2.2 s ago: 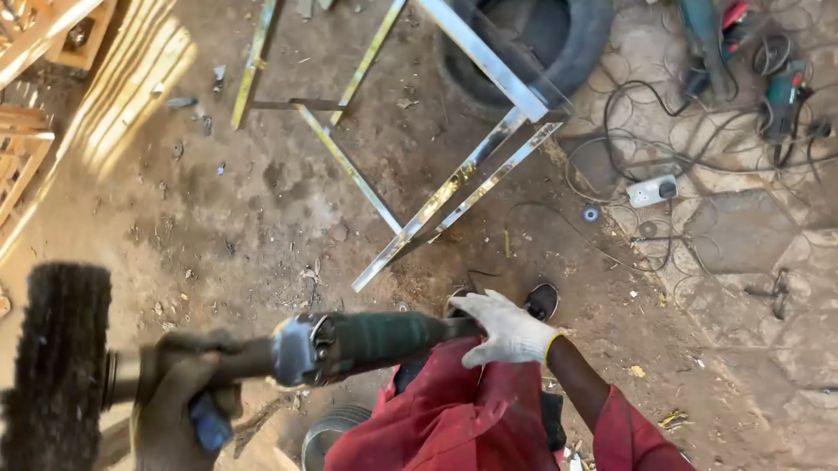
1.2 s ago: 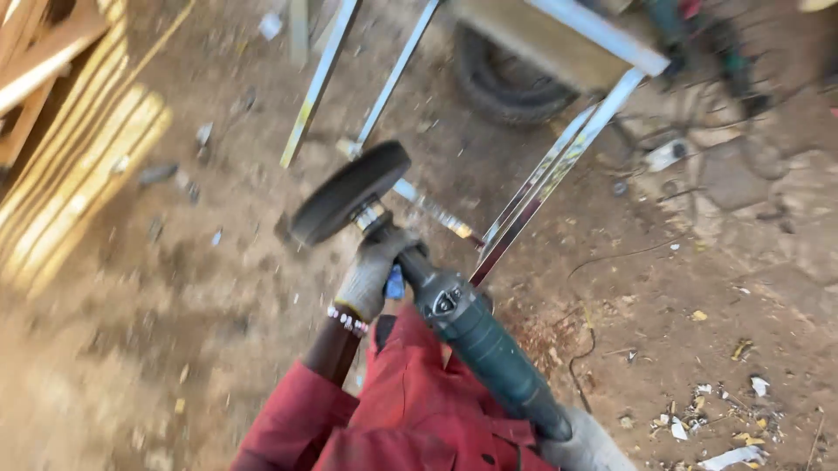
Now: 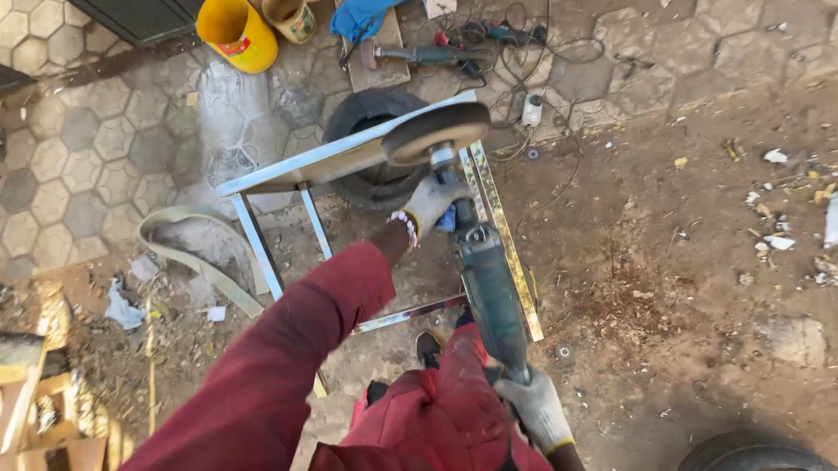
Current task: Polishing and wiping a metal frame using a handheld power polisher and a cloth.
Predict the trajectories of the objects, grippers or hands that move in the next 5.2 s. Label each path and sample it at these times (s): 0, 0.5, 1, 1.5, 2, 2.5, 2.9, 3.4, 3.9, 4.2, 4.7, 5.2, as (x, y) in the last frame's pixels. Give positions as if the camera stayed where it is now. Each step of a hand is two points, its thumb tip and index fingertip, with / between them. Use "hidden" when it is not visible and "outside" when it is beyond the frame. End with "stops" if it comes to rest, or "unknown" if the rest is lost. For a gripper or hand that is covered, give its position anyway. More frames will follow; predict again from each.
green power polisher with buffing wheel: (477, 241) (455, 159) (456, 156) (457, 185) (482, 174) (469, 174) (487, 172) (488, 177) (412, 195) (342, 219) (254, 240) (274, 247)
small blue polishing compound block: (446, 218) (432, 146) (430, 157) (429, 166) (464, 155) (451, 155) (471, 155) (471, 159) (392, 183) (323, 211) (230, 238) (246, 241)
left hand: (474, 188)/(466, 183) (550, 117)/(549, 114) unknown
right hand: (500, 384)/(501, 383) (481, 271)/(490, 272) (486, 264)/(494, 263) (492, 284)/(496, 284) (500, 289)/(505, 288) (492, 287)/(497, 287) (507, 286)/(511, 284) (512, 290)/(515, 290) (455, 298)/(462, 297) (399, 306)/(411, 303) (330, 304)/(343, 300) (344, 311)/(357, 306)

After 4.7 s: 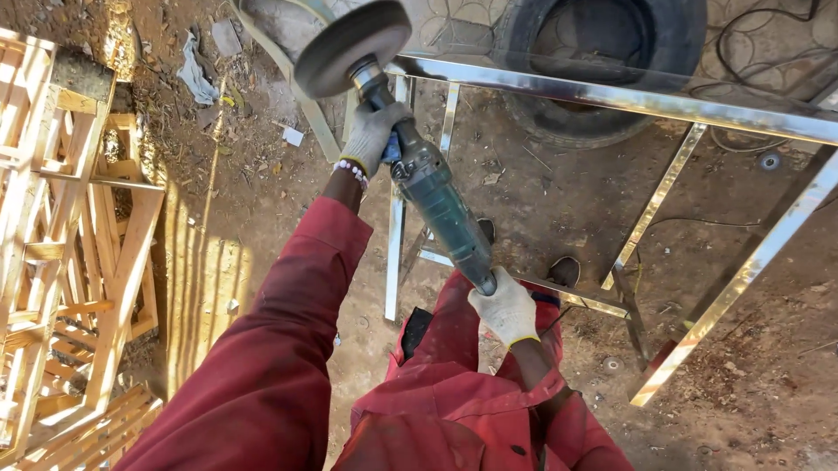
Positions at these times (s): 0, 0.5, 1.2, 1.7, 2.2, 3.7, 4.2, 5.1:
green power polisher with buffing wheel: (419, 167) (438, 187) (534, 230) (701, 277) (770, 265) (569, 273) (538, 301) (567, 330)
small blue polishing compound block: (392, 149) (412, 167) (516, 207) (717, 245) (796, 237) (600, 301) (713, 328) outside
left hand: (418, 111)/(411, 113) (438, 126)/(428, 129) (546, 171)/(535, 168) (776, 215)/(750, 214) outside/(833, 206) (624, 249)/(583, 241) (533, 252)/(529, 250) (528, 267)/(527, 269)
right hand: (475, 295)/(487, 290) (485, 309)/(498, 304) (540, 358)/(548, 353) (624, 396)/(632, 400) (688, 392)/(692, 387) (613, 317)/(606, 291) (721, 328)/(725, 315) outside

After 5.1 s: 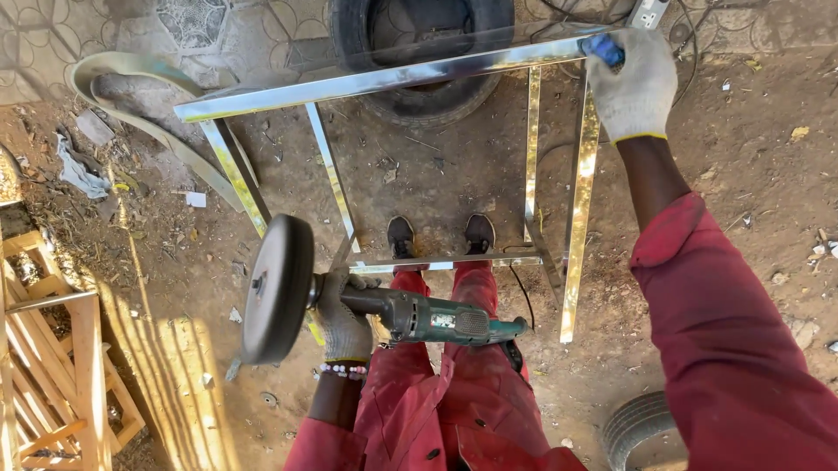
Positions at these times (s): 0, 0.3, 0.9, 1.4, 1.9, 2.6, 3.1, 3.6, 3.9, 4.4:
green power polisher with buffing wheel: (403, 315) (404, 310) (403, 304) (398, 311) (384, 315) (350, 317) (312, 328) (286, 336) (287, 340) (277, 336)
small blue polishing compound block: (604, 50) (658, 27) (643, 32) (616, 44) (543, 48) (425, 50) (219, 103) (210, 105) (205, 107) (259, 89)
left hand: (347, 270)/(347, 273) (351, 268)/(350, 278) (348, 264)/(348, 273) (341, 270)/(341, 276) (335, 275)/(331, 280) (304, 284)/(297, 289) (271, 305)/(267, 316) (247, 321)/(244, 331) (251, 319)/(246, 328) (239, 315)/(234, 323)
right hand: (611, 54)/(602, 47) (628, 47)/(623, 39) (615, 43)/(622, 42) (600, 51)/(601, 47) (566, 46)/(563, 41) (418, 55)/(429, 49) (214, 104)/(217, 85) unknown

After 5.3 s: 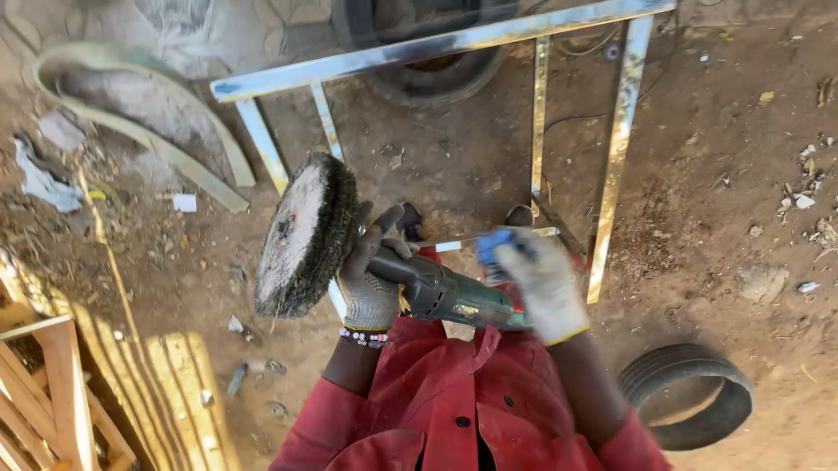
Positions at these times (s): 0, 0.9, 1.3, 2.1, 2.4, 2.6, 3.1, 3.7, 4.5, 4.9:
green power polisher with buffing wheel: (429, 288) (616, 227) (644, 158) (647, 137) (664, 138) (627, 140) (655, 152) (636, 142) (649, 146) (572, 161)
small blue polishing compound block: (495, 249) (629, 133) (699, 70) hidden hidden hidden hidden hidden hidden hidden
left hand: (375, 229)/(373, 217) (643, 118)/(615, 124) (702, 62)/(690, 69) (693, 54)/(677, 49) (711, 49)/(669, 44) (671, 47)/(667, 52) (698, 68)/(682, 66) (677, 54)/(666, 58) (683, 53)/(660, 53) (592, 70)/(570, 69)
right hand: (497, 243)/(499, 230) (654, 314)/(658, 271) (646, 310)/(645, 295) (632, 281)/(633, 274) (640, 285)/(641, 279) (628, 278)/(632, 272) (651, 293)/(649, 281) (639, 284)/(641, 280) (647, 288)/(647, 280) (593, 297)/(593, 282)

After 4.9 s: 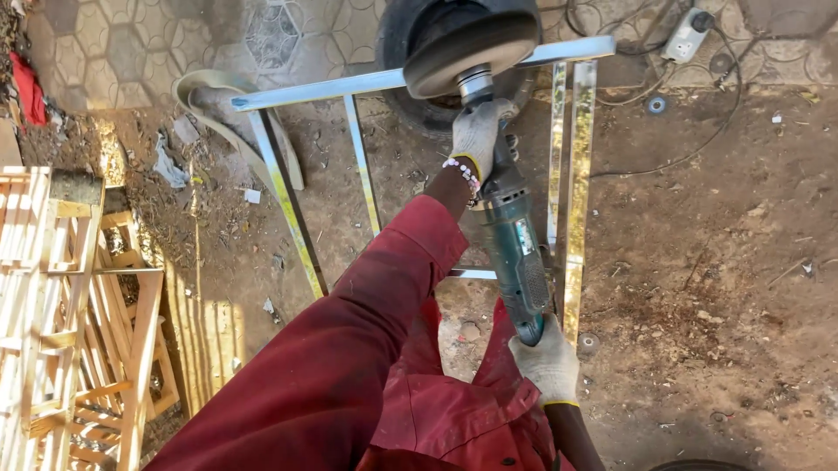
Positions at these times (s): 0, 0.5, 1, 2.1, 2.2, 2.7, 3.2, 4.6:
green power polisher with buffing wheel: (503, 194) (353, 195) (274, 195) (322, 198) (314, 198) (271, 198) (293, 198) (280, 194)
left hand: (513, 106)/(502, 106) (340, 123)/(338, 127) (248, 138)/(251, 142) (300, 143)/(305, 137) (290, 141)/(295, 136) (250, 140)/(249, 139) (275, 140)/(274, 138) (267, 134)/(264, 134)
right hand: (517, 340)/(528, 327) (396, 324)/(415, 311) (337, 293)/(351, 280) (343, 323)/(354, 313) (341, 320)/(352, 310) (323, 306)/(334, 297) (333, 319)/(344, 308) (319, 317)/(327, 306)

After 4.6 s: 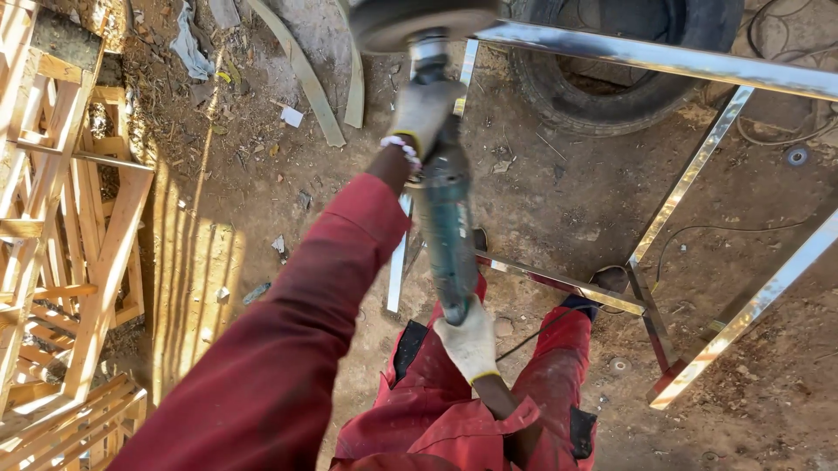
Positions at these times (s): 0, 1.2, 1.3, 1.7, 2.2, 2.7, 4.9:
green power polisher with buffing wheel: (444, 170) outside outside (804, 268) (793, 252) (655, 208) (486, 320)
left hand: (466, 92)/(453, 88) outside outside outside outside (725, 131)/(701, 123) (454, 288)/(445, 275)
right hand: (443, 324)/(450, 311) (717, 420)/(727, 413) (717, 422)/(722, 414) (719, 418)/(713, 390) (687, 400)/(689, 382) (607, 374)/(615, 357) (617, 385)/(613, 359)

